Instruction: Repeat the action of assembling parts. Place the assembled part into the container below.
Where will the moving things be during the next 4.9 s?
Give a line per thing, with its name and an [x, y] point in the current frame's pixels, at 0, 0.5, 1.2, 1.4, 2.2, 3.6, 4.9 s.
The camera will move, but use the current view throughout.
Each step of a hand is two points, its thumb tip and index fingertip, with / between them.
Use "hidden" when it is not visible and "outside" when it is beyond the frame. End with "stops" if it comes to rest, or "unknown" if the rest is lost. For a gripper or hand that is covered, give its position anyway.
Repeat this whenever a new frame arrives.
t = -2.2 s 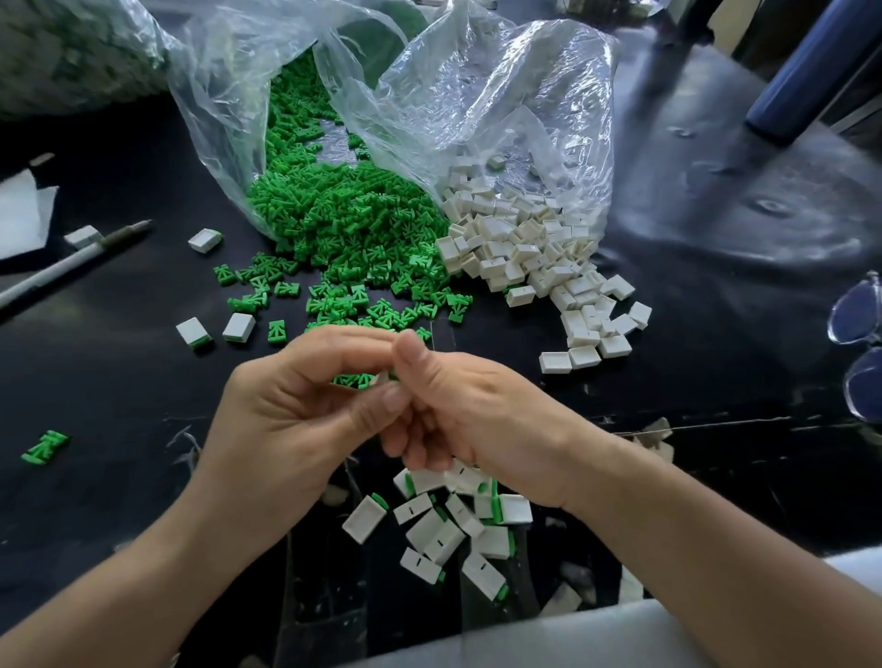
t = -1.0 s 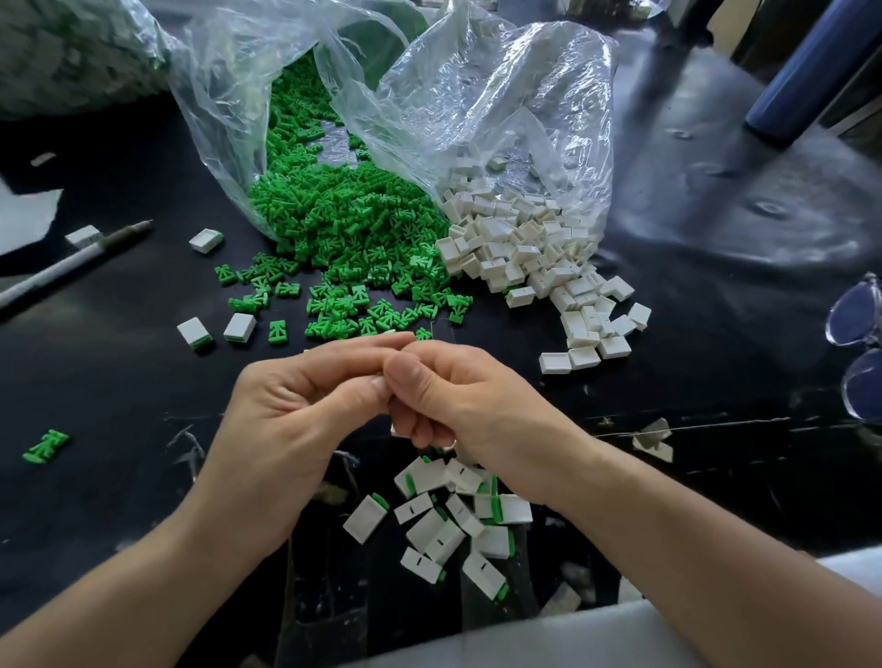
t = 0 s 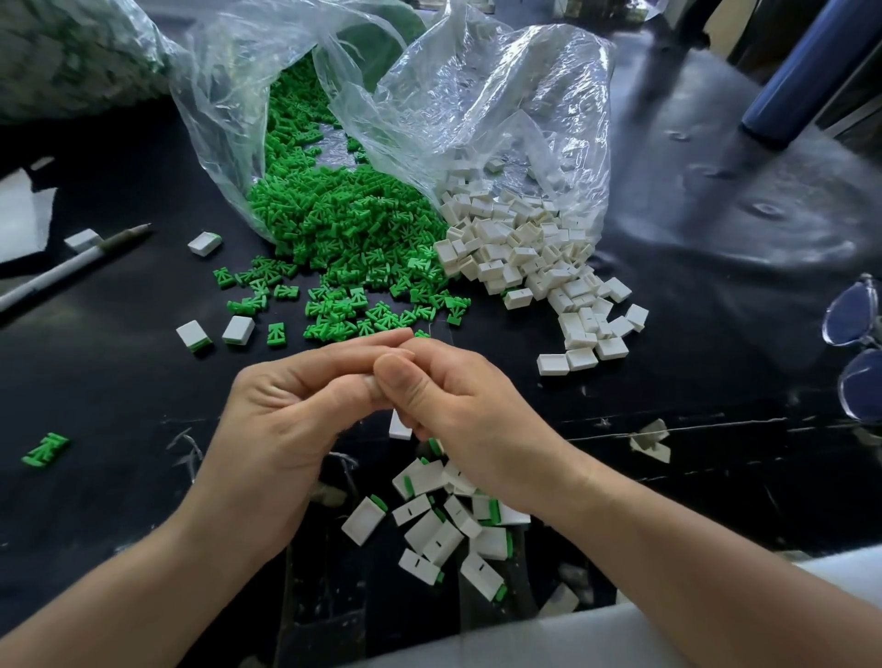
white block with green insert: [376, 383] [424, 405] [443, 503] stops
white plastic block: [518, 299] [505, 303] [495, 307] [451, 334] [395, 398] [384, 382] [393, 411]
green plastic clip: hidden hidden hidden hidden hidden [412, 352] [406, 407]
left hand: [409, 390]/[433, 345] [453, 424]/[449, 383] [430, 430]/[448, 405] [415, 409]/[426, 351] [410, 417]/[418, 391] [403, 402]/[414, 363] [408, 425]/[420, 425]
right hand: [363, 349]/[358, 384] [468, 299]/[472, 299] [491, 299]/[492, 291] [449, 326]/[438, 312] [390, 357]/[408, 367] [411, 350]/[406, 342] [406, 397]/[437, 405]

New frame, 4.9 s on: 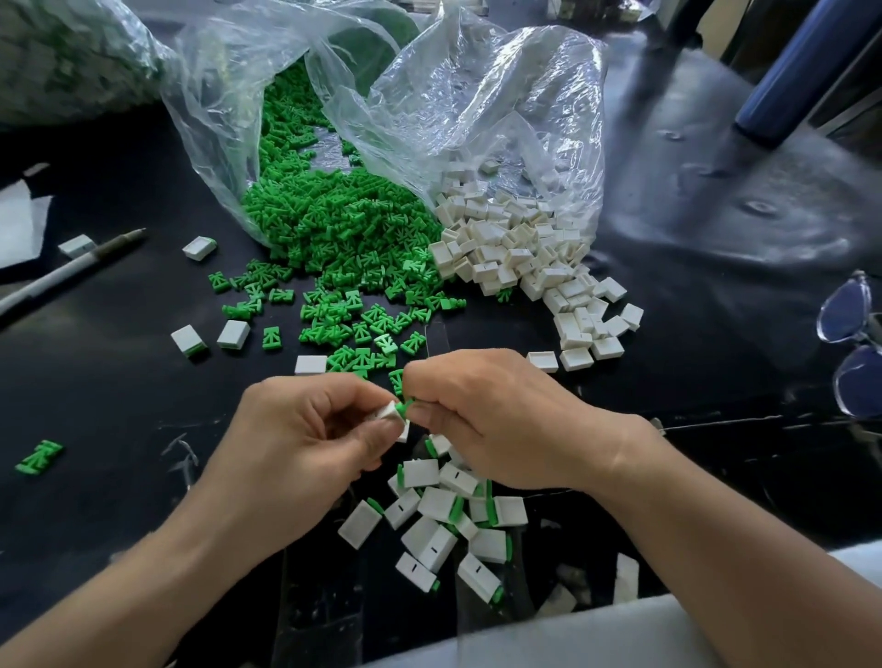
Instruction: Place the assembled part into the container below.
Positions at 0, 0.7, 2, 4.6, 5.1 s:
white plastic block: [387, 413] [386, 396] [387, 382] hidden hidden
green plastic clip: [401, 409] [399, 392] [394, 374] hidden hidden
left hand: [403, 427]/[415, 427] [404, 419]/[416, 399] [406, 404]/[408, 368] [417, 407]/[425, 374] [417, 403]/[425, 362]
right hand: [401, 399]/[432, 407] [401, 377]/[423, 396] [397, 330]/[357, 418] [365, 360]/[339, 423] [364, 350]/[349, 459]

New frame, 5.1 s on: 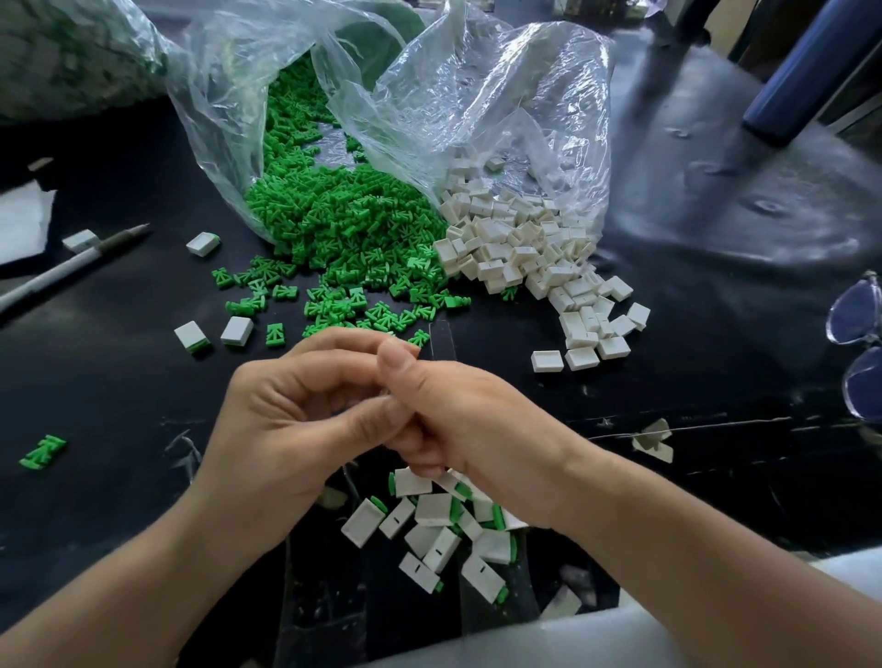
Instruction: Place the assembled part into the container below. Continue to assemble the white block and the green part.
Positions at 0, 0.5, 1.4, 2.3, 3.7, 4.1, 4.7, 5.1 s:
white plastic block: hidden [394, 384] hidden [446, 479] stops
green plastic clip: hidden [390, 370] hidden [452, 492] stops
white plastic block: [547, 361] [547, 361] [547, 361] hidden [394, 393] [363, 372] [364, 373] [373, 383]
green plastic clip: hidden hidden hidden [400, 377] [400, 377] [400, 377] [409, 347] [395, 377]
left hand: [423, 402]/[430, 360] [406, 414]/[412, 368] [413, 424]/[414, 379] [437, 458]/[460, 405] [415, 403]/[426, 368] [388, 393]/[395, 358] [390, 384]/[396, 366] [399, 396]/[408, 378]
right hand: [369, 348]/[353, 458] [380, 360]/[385, 412] [363, 368]/[353, 406] [458, 308]/[461, 316] [385, 425]/[386, 373] [402, 362]/[383, 348] [415, 353]/[407, 344] [394, 380]/[382, 370]

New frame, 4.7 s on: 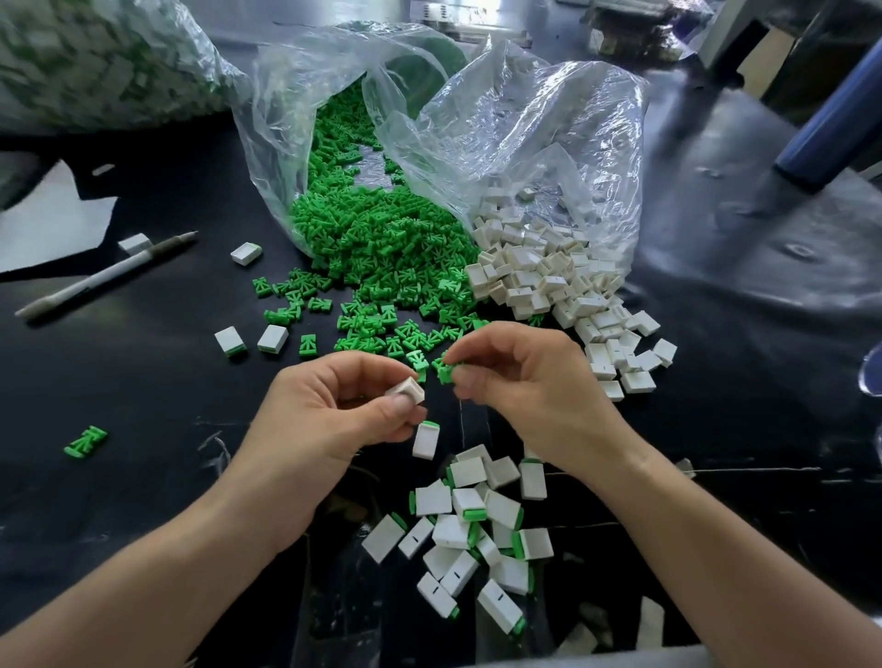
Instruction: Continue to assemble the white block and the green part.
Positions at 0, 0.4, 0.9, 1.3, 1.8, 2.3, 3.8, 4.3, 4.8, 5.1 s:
white plastic block: [405, 393] [414, 403] [415, 400] [421, 419] [423, 437] [423, 407] hidden hidden hidden hidden
green plastic clip: [442, 369] [428, 397] [427, 393] [430, 415] [430, 434] [433, 402] hidden hidden hidden hidden
left hand: [421, 403]/[426, 386] [430, 416]/[438, 398] [430, 412]/[436, 398] [439, 438]/[440, 435] [424, 450]/[430, 456] [438, 435]/[441, 411] unknown
right hand: [444, 374]/[438, 365] [422, 399]/[413, 389] [429, 391]/[424, 404] [429, 407]/[438, 424] [466, 440]/[458, 446] [428, 400]/[440, 415] [420, 390]/[368, 459] [417, 370]/[360, 409] [415, 354]/[342, 402] [426, 362]/[361, 435]

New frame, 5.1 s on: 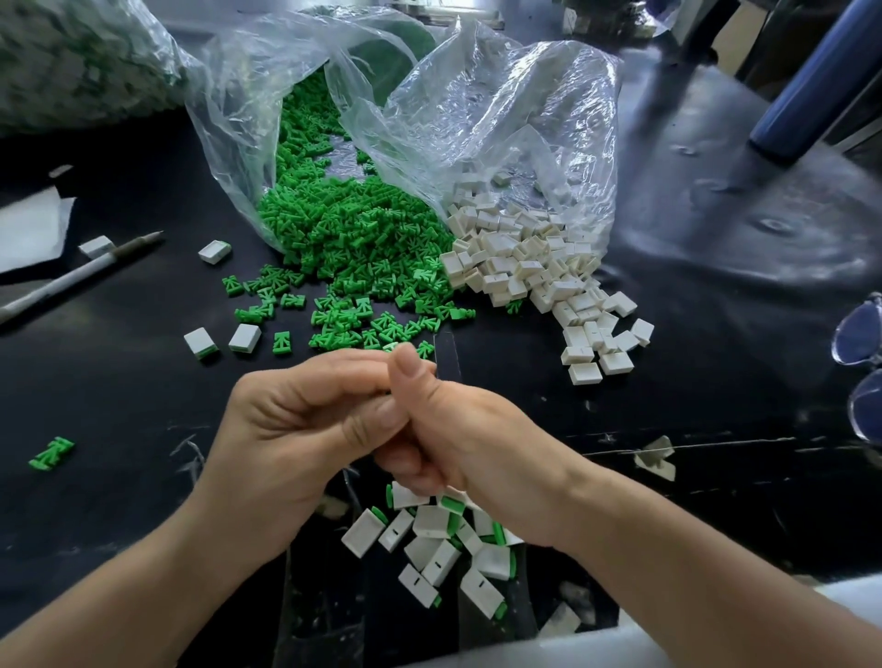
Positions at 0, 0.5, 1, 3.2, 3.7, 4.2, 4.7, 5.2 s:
white plastic block: hidden hidden hidden hidden [411, 374] [390, 396] [372, 379] [385, 404]
green plastic clip: hidden hidden hidden hidden [422, 358] [396, 373] hidden hidden
left hand: [416, 406]/[423, 374] [407, 403]/[424, 367] [399, 404]/[409, 372] unknown
right hand: [390, 353]/[336, 430] [393, 361]/[303, 417] [370, 343]/[296, 432] [344, 380]/[313, 430] [412, 302]/[407, 401] [393, 334]/[342, 441] [378, 359]/[365, 426] [381, 364]/[348, 437]

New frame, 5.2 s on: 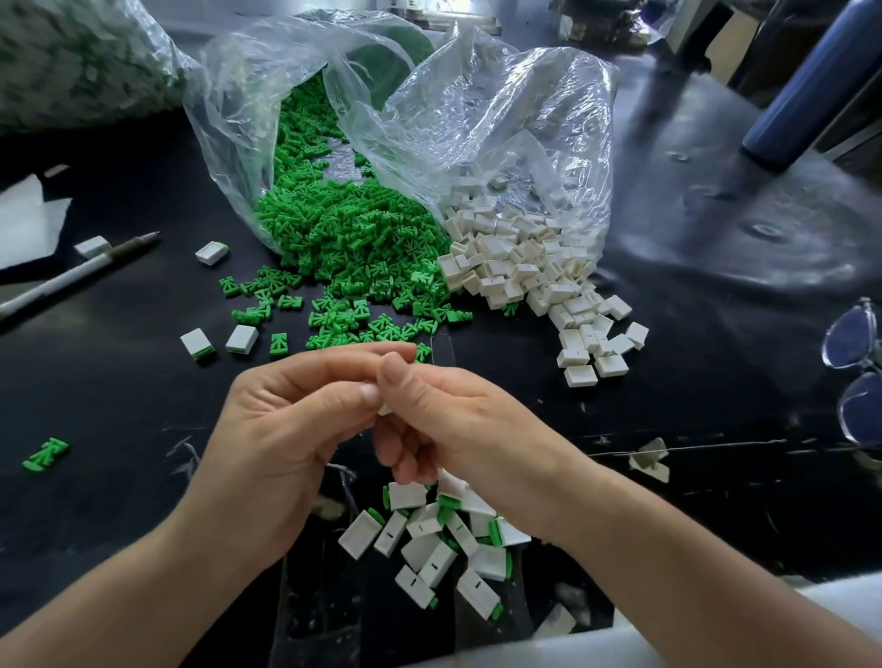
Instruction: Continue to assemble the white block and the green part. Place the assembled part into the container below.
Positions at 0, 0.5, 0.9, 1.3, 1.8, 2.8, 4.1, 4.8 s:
white plastic block: [383, 405] [378, 400] [382, 397] [384, 394] hidden hidden [462, 506] [462, 506]
left hand: [412, 427]/[420, 382] [381, 406]/[411, 381] [403, 408]/[408, 366] [389, 386]/[420, 358] [417, 427]/[430, 386] [405, 433]/[425, 383] [468, 496]/[482, 439] [404, 405]/[429, 392]
right hand: [380, 365]/[346, 438] [376, 372]/[357, 428] [384, 361]/[331, 430] [384, 352]/[333, 433] [382, 360]/[332, 405] [370, 364]/[338, 375] [449, 315]/[460, 349] [549, 291]/[549, 279]

